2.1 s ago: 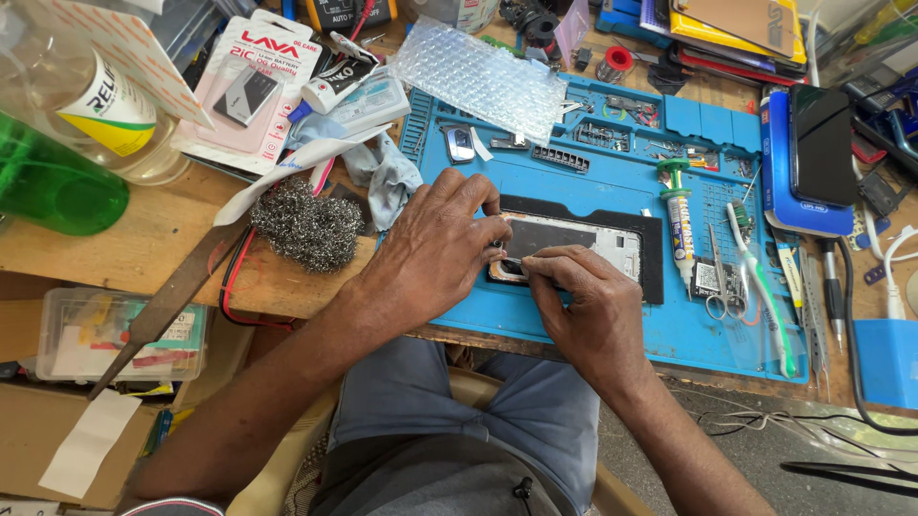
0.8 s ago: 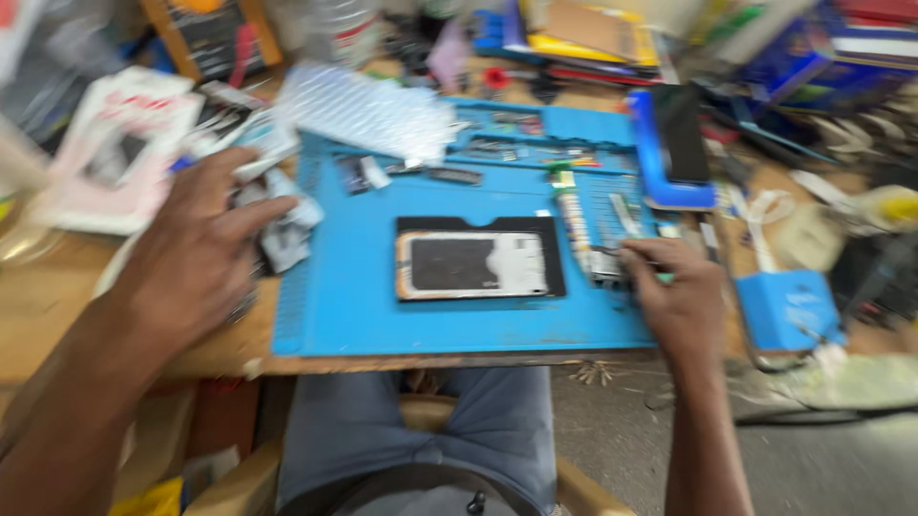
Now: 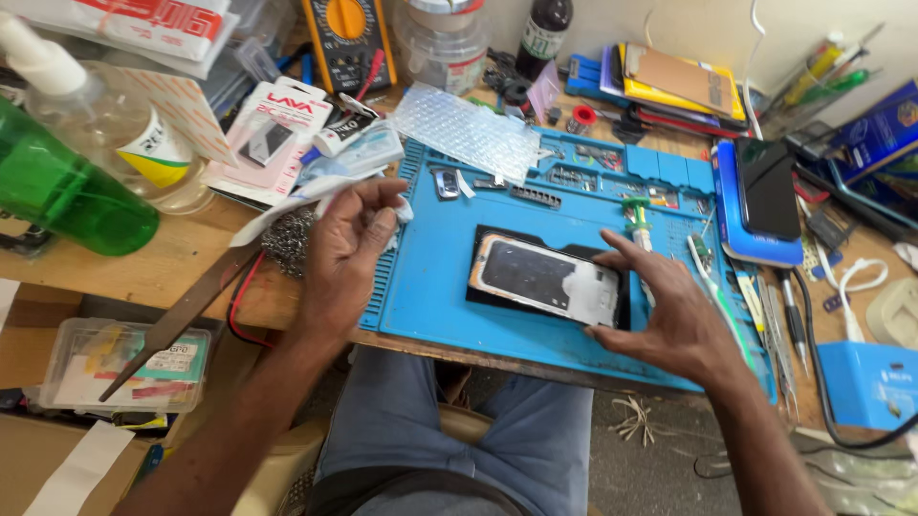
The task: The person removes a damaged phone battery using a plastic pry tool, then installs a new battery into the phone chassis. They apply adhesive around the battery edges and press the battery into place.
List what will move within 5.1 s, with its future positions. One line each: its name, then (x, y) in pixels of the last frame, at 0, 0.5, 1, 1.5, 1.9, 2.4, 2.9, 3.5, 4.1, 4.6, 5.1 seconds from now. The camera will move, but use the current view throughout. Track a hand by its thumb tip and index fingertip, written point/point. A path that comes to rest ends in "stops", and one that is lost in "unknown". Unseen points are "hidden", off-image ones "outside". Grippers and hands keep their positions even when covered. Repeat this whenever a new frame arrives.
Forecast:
phone chassis: (548, 280) (549, 266) (540, 271) (540, 273) (528, 276) stops
replacement phone screen with copper back: (683, 79) (683, 79) (683, 79) (683, 79) (683, 79) (683, 79) (683, 79) (667, 75) (612, 187) (580, 239) (581, 277)
left hand: (397, 222)/(403, 184) (435, 226)/(490, 221) (418, 224)/(496, 217) (382, 234)/(400, 204) (399, 267)/(397, 256) (400, 267)/(404, 258) (404, 269)/(405, 251) (418, 270)/(414, 245) (483, 184)/(502, 169) (538, 244)/(546, 228) (555, 208)/(560, 183)
right hand: (595, 333)/(604, 227) (563, 337)/(621, 270) (551, 342)/(617, 266) (580, 331)/(606, 236) (677, 288)/(700, 248) (675, 176)/(683, 158) (688, 118)/(686, 67) (692, 102)/(685, 82) (678, 185)/(663, 176) (612, 272)/(589, 251) (636, 317)/(569, 276)

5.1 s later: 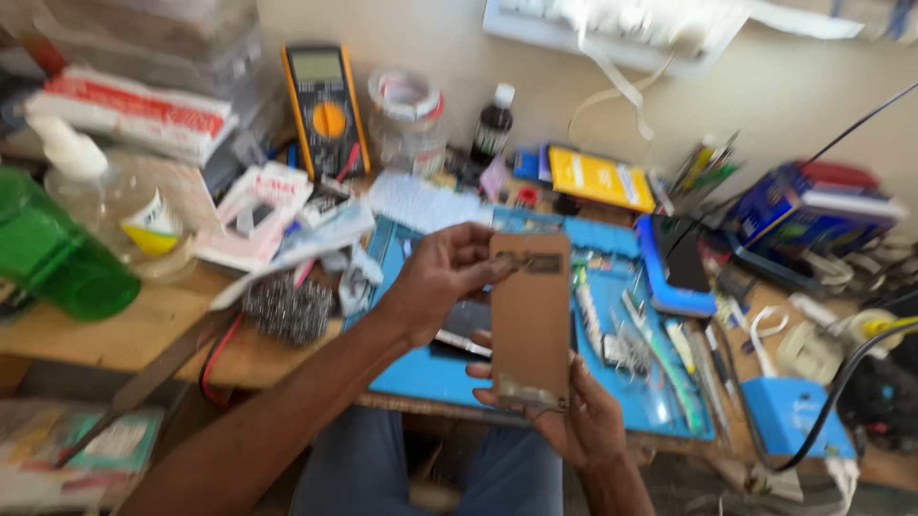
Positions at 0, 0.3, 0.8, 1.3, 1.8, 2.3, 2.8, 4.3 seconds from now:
phone chassis: (465, 327) (465, 327) (465, 327) (498, 296) (494, 293) (500, 311) (489, 315) (510, 318)
replacement phone screen with copper back: (529, 321) (650, 308) (646, 318) (637, 327) (665, 316) (549, 301) (532, 307) (520, 317)
left hand: (505, 266)/(509, 246) (451, 258)/(464, 230) (419, 304)/(424, 289) (398, 264)/(464, 265) (403, 264)/(495, 249) (421, 262)/(511, 256) (417, 266)/(515, 253) (425, 266)/(516, 258)
right hand: (579, 356)/(523, 326) (663, 380)/(600, 317) (657, 358)/(616, 324) (647, 364)/(610, 325) (644, 354)/(645, 325) (564, 344)/(568, 301) (548, 348)/(554, 307) (543, 355)/(549, 316)

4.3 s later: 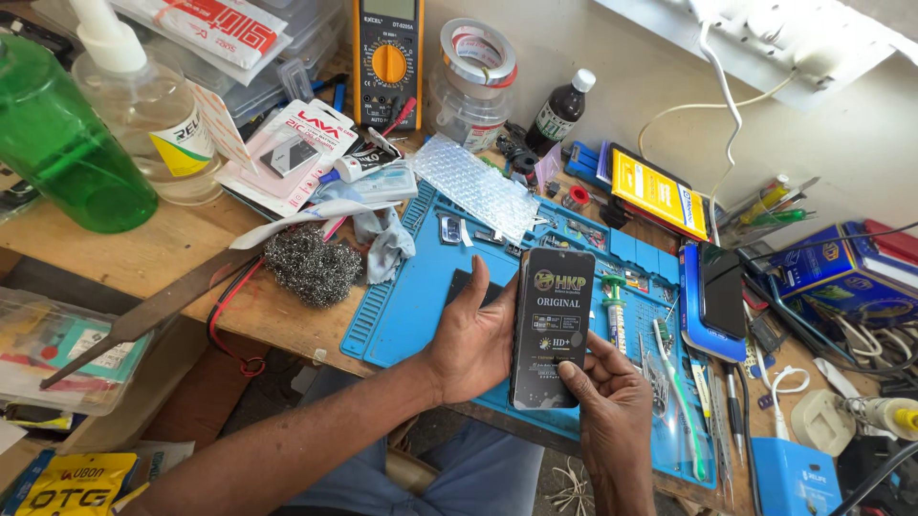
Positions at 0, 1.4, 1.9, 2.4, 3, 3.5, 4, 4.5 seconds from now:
phone chassis: (548, 330) (543, 323) (541, 323) (534, 322) (530, 315) (527, 312) (568, 322) (556, 326)
replacement phone screen with copper back: (554, 328) (546, 322) (544, 322) (537, 322) (533, 315) (531, 313) (573, 326) (560, 331)
left hand: (470, 255)/(563, 265) (485, 262)/(559, 268) (487, 265)/(561, 272) (490, 264)/(560, 281) (539, 321)/(546, 268) (538, 319)/(548, 268) (576, 288)/(590, 270) (573, 281)/(579, 275)
right hand: (562, 368)/(575, 328) (567, 353)/(573, 319) (564, 352)/(575, 322) (586, 352)/(590, 331) (560, 381)/(569, 350) (546, 382)/(572, 329) (612, 316)/(620, 297) (615, 308)/(611, 293)

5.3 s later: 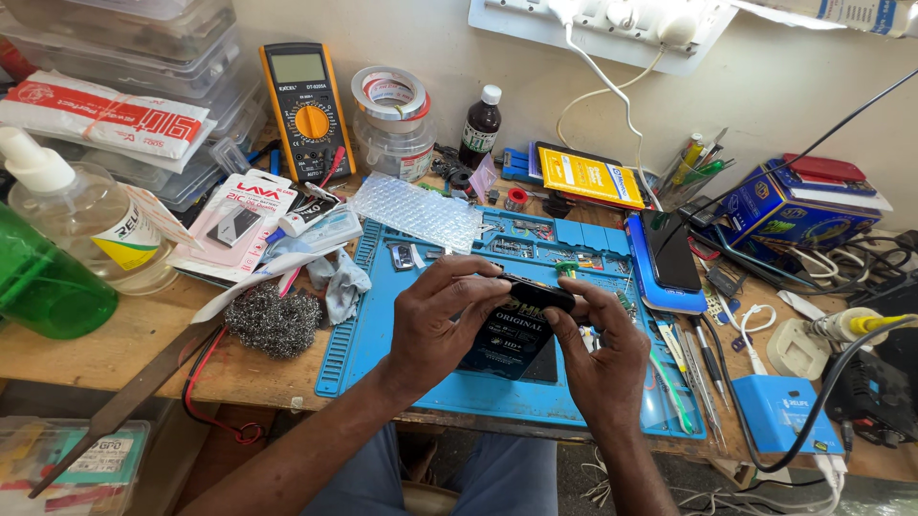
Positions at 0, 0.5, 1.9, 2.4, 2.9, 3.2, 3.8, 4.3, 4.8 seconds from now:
left hand: (503, 302)/(505, 284) (497, 300)/(502, 290) (496, 302)/(508, 287) (491, 306)/(484, 308) (531, 277)/(506, 289) (521, 309)/(511, 287) (505, 302)/(519, 281) (503, 305)/(521, 300) (507, 301)/(521, 294)
right hand: (548, 314)/(566, 280) (566, 301)/(561, 274) (575, 315)/(564, 299) (577, 309)/(565, 294) (567, 313)/(565, 295) (547, 328)/(559, 293) (571, 317)/(569, 294) (573, 327)/(574, 306) (566, 324)/(567, 302)

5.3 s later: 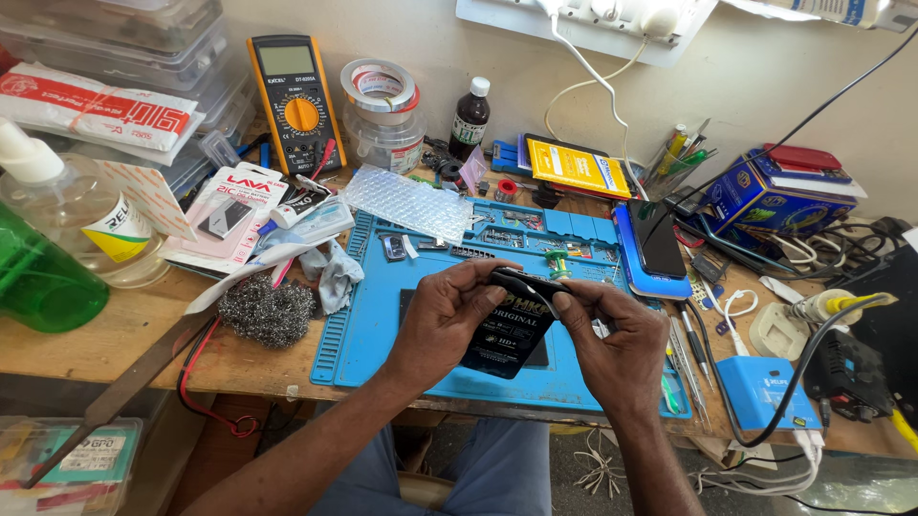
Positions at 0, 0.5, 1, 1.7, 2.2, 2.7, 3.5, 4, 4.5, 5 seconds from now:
phone chassis: (514, 321) (504, 305) (511, 271) (499, 250) (486, 264) (529, 314) (511, 326) (498, 313) (496, 312) (498, 304)
replacement phone screen with copper back: (514, 324) (504, 305) (511, 270) (500, 249) (486, 264) (529, 314) (511, 326) (498, 315) (495, 315) (498, 307)
left hand: (505, 296)/(519, 272) (485, 253)/(498, 244) (488, 315)/(491, 303) (465, 300)/(461, 296) (457, 284)/(456, 267) (507, 301)/(517, 290) (504, 290)/(510, 276) (481, 280)/(470, 244) (482, 292)/(485, 279) (492, 269)/(490, 258)
right hand: (559, 300)/(566, 282) (543, 322)/(545, 288) (530, 306)/(525, 288) (518, 319)/(520, 299) (525, 321)/(524, 304) (556, 320)/(556, 304) (535, 285)/(539, 276) (504, 306)/(506, 297) (550, 278)/(542, 269) (539, 288)/(542, 276)

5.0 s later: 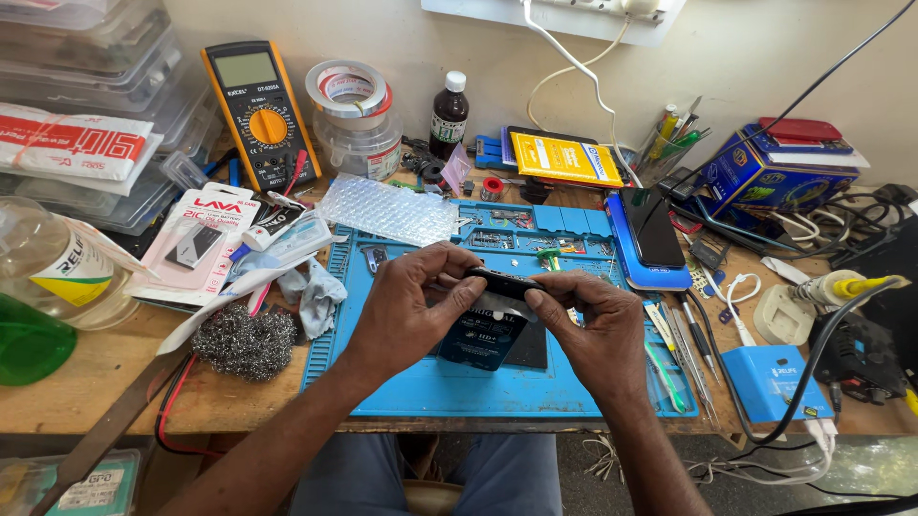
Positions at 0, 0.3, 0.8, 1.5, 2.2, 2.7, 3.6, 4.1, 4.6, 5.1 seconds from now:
phone chassis: (488, 318) (487, 319) (484, 322) (485, 322) (484, 328) (486, 319) (476, 299) (493, 331) (503, 302) (450, 338)
replacement phone screen with copper back: (488, 321) (487, 322) (484, 325) (486, 325) (484, 331) (486, 320) (475, 296) (491, 321) hidden hidden
left hand: (478, 284)/(475, 271) (483, 287)/(481, 275) (484, 290)/(482, 277) (471, 291)/(484, 271) (467, 293)/(476, 277) (462, 294)/(468, 260) (456, 305)/(465, 302) (454, 351)/(444, 315) (481, 321)/(480, 277) (451, 329)/(463, 310)
right hand: (530, 298)/(532, 283) (529, 297)/(531, 282) (529, 300)/(530, 287) (534, 299)/(534, 278) (536, 308)/(533, 284) (544, 287)/(536, 266) (514, 343)/(521, 309) (527, 338)/(530, 328) (557, 302)/(564, 290) (512, 371)/(533, 317)

